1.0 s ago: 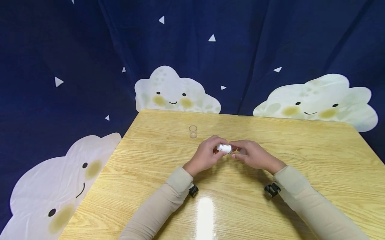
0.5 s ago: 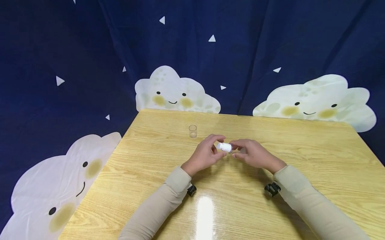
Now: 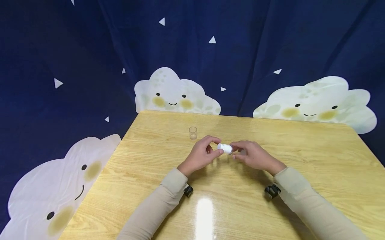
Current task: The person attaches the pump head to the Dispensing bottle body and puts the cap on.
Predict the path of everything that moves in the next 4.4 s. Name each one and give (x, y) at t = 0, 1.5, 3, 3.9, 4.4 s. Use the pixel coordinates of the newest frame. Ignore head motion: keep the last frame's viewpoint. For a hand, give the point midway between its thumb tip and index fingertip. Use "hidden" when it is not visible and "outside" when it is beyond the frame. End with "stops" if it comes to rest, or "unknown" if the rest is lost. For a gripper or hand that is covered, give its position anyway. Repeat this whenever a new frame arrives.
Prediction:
small dispensing bottle with white pump head: (231, 149) (235, 145) (232, 134) stops
left hand: (224, 146) (215, 148) (218, 149) (203, 132) (196, 127)
right hand: (232, 152) (234, 147) (230, 135) stops

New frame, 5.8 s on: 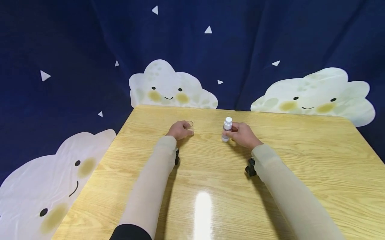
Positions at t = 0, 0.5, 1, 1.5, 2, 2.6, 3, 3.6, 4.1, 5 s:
clear plastic cap: (190, 127) (190, 128) (190, 126) (186, 121) (195, 118) (203, 115) (210, 114) (215, 113) (218, 111) (224, 115)
left hand: (192, 131) (194, 131) (193, 130) (191, 121) (199, 117) (204, 116) (210, 115) (216, 114) (217, 111) (228, 113)

